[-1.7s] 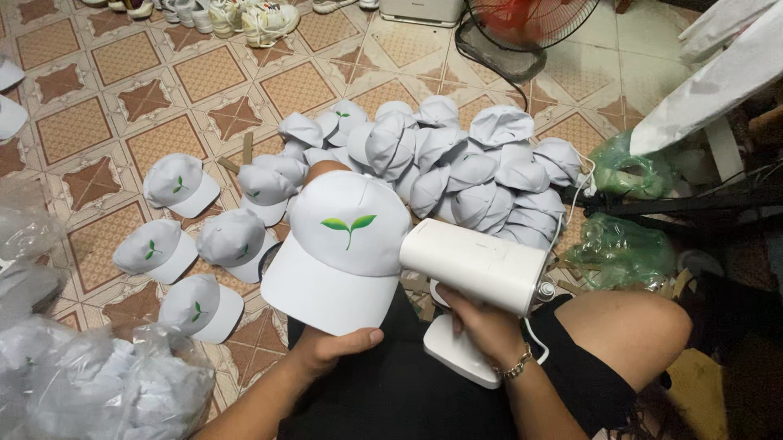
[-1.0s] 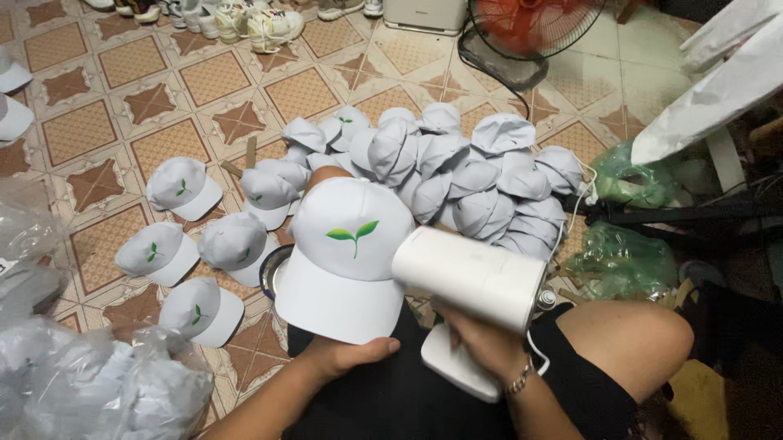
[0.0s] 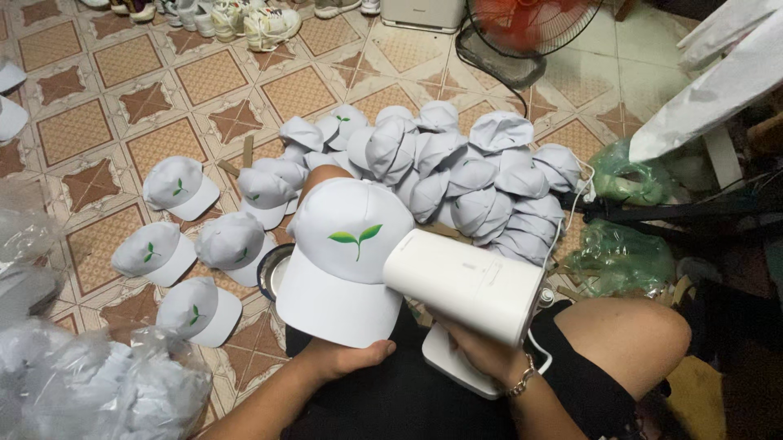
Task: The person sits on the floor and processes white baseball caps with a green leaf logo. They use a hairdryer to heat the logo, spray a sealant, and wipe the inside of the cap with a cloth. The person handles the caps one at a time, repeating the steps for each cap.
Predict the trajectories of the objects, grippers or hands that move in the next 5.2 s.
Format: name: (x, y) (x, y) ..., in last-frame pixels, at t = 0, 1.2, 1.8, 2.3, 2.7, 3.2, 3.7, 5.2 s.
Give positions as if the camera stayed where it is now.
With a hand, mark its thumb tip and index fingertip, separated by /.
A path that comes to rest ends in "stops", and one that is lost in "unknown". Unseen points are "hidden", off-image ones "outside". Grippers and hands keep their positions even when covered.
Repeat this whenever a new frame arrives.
white cap with green leaf logo: (347, 259) (370, 120) (390, 119) (411, 148) (396, 142) (411, 151) (358, 136) (261, 115)
white handheld steamer dryer: (465, 297) (387, 248) (383, 258) stops
silver spray can: (546, 297) (546, 297) (546, 297) (525, 282) (522, 220) (473, 251) (428, 248) (311, 142)
left hand: (389, 350)/(387, 325) (383, 168)/(384, 150) (370, 146)/(386, 134) (391, 186)/(394, 185) (392, 185)/(397, 180) (391, 196)/(406, 183) (336, 195)/(353, 180) (249, 176)/(264, 132)
right hand: (439, 304)/(443, 289) (382, 263)/(389, 242) (442, 259)/(448, 260) (520, 253)/(562, 268) (551, 218)/(607, 198) (530, 224)/(531, 189) (420, 221)/(447, 182) (306, 157)/(299, 98)

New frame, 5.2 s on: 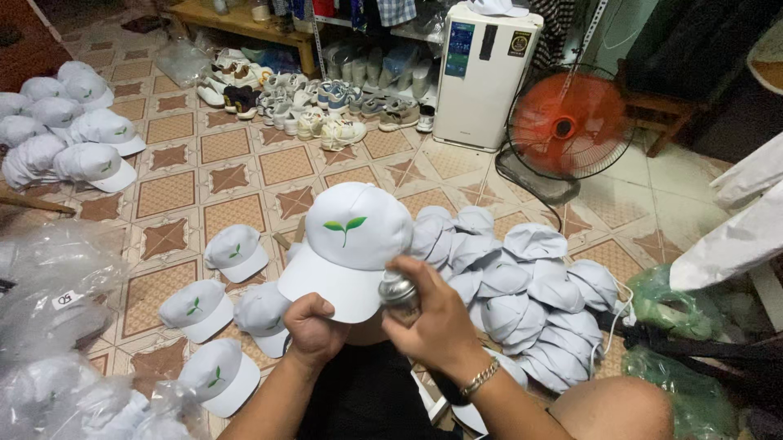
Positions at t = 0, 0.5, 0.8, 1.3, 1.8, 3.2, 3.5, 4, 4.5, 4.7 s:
white cap with green leaf logo: (347, 247) (355, 251) (355, 248) (366, 261) (423, 302) (455, 372) (429, 402) (453, 420) (553, 375) (533, 302)
silver spray can: (400, 297) (448, 302) (439, 320) (485, 296) (589, 436) outside stops
watermelon plush toy: hidden (307, 234) (309, 230) hidden hidden (339, 370) (334, 403) (324, 439) outside outside
green and brown cloth bundle: hidden hidden hidden hidden hidden (420, 372) (408, 415) outside outside outside
left hand: (325, 306)/(344, 260) (368, 321)/(368, 329) (378, 326)/(377, 329) (373, 342)/(376, 346) (402, 329)/(414, 312) outside/(456, 401) outside/(426, 404) outside outside/(342, 433) (378, 438)/(401, 382)
right hand: (390, 306)/(397, 256) (412, 266)/(425, 218) (396, 273)/(403, 226) (461, 248)/(483, 206) (586, 403)/(628, 415) (505, 399)/(508, 389) (469, 402)/(464, 392) (492, 414)/(500, 399) (617, 384)/(619, 384) (577, 374)/(595, 358)

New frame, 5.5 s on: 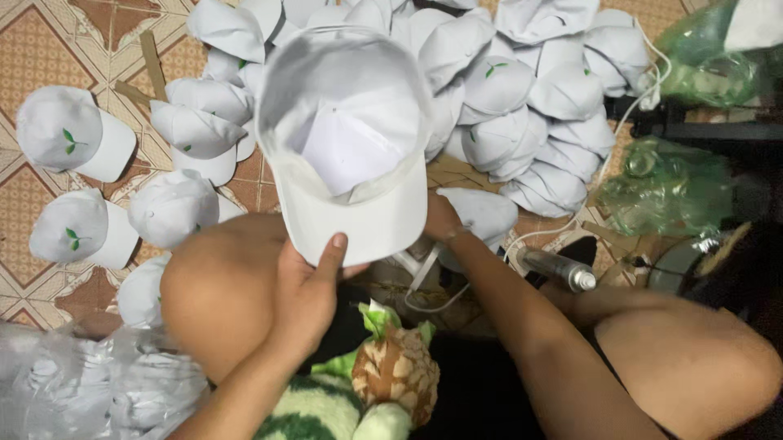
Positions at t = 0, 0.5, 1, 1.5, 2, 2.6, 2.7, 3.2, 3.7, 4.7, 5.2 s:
white cap with green leaf logo: (346, 144) (344, 152) (431, 184) (400, 304) (369, 315) (362, 362) (347, 371) (349, 349) (329, 391) (334, 372) (338, 394)
brown cardboard strip: hidden hidden (555, 160) (405, 337) (339, 348) (308, 403) (302, 416) (345, 374) (338, 416) stops
left hand: (339, 238)/(341, 221) (341, 228)/(346, 214) (382, 260)/(388, 243) (340, 392)/(345, 363) (314, 394)/(317, 374) (307, 411)/(269, 393) (302, 402)/(272, 375) (305, 416)/(290, 407) (260, 430)/(182, 434) (322, 435)/(310, 391) outside
right hand: (406, 215)/(402, 200) (381, 219)/(378, 208) (557, 170)/(563, 157) (438, 351)/(427, 325) (349, 346)/(342, 318) (350, 414)/(333, 380) outside/(328, 416) (398, 355)/(441, 311) (402, 339)/(403, 286) (361, 431)/(339, 393) (382, 424)/(365, 390)

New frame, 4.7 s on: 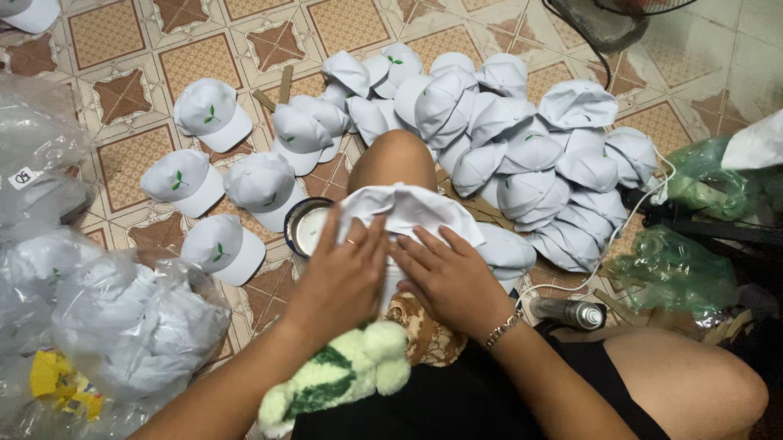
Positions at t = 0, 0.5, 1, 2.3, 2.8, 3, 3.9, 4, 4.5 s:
white cap with green leaf logo: (401, 226) (404, 229) (406, 222) (440, 308) (448, 249) (456, 230) (225, 94) (232, 129) (233, 147)
left hand: (378, 271)/(384, 229) (392, 275)/(360, 248) (386, 260)/(383, 223) (377, 239)/(414, 248) (349, 191)/(434, 193) (404, 213)/(447, 197) (193, 117)/(203, 105) (196, 132)/(199, 123) (202, 138)/(207, 136)
right hand: (402, 286)/(397, 248) (419, 283)/(416, 250) (413, 282)/(413, 249) (529, 236)/(489, 219) (544, 219)/(499, 204) (556, 207)/(510, 193) (364, 290)/(358, 245) (349, 259)/(350, 225) (360, 202)/(368, 189)

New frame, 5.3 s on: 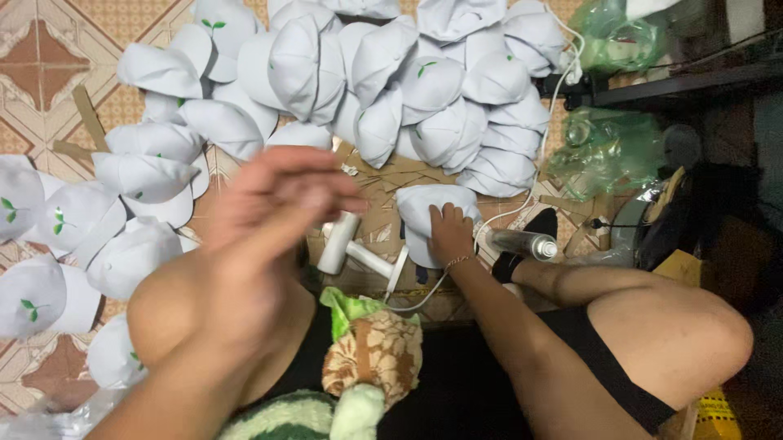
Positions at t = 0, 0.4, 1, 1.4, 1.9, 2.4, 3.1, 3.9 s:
watermelon plush toy: (300, 418) (300, 418) (300, 418) (300, 418) (300, 418) outside (349, 334) (322, 341)
white cap with green leaf logo: (434, 220) (450, 209) (390, 331) (328, 302) (339, 166) (306, 173) (278, 379) (273, 413)
left hand: (315, 201)/(329, 168) (397, 216)/(409, 192) (384, 374)/(376, 347) outside/(70, 395) (347, 342)/(351, 328) (216, 311)/(172, 261) outside outside
right hand: (428, 238)/(430, 204) (484, 240)/(486, 199) outside/(392, 339) (446, 341)/(432, 313) (381, 353)/(392, 294) outside outside/(379, 439) outside

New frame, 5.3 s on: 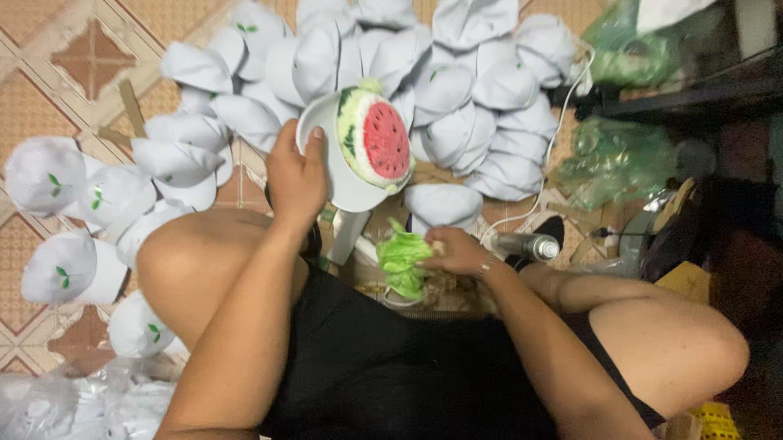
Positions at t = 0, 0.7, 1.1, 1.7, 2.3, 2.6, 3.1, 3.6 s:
watermelon plush toy: (376, 138) hidden hidden hidden hidden hidden (331, 412) outside
green and brown cloth bundle: (414, 263) outside outside outside outside outside outside outside
white cap with green leaf logo: (343, 153) outside outside outside outside outside outside outside
left hand: (317, 131)/(316, 132) outside outside outside outside outside outside outside
right hand: (421, 265)/(425, 247) outside (370, 422)/(389, 406) outside outside outside outside outside

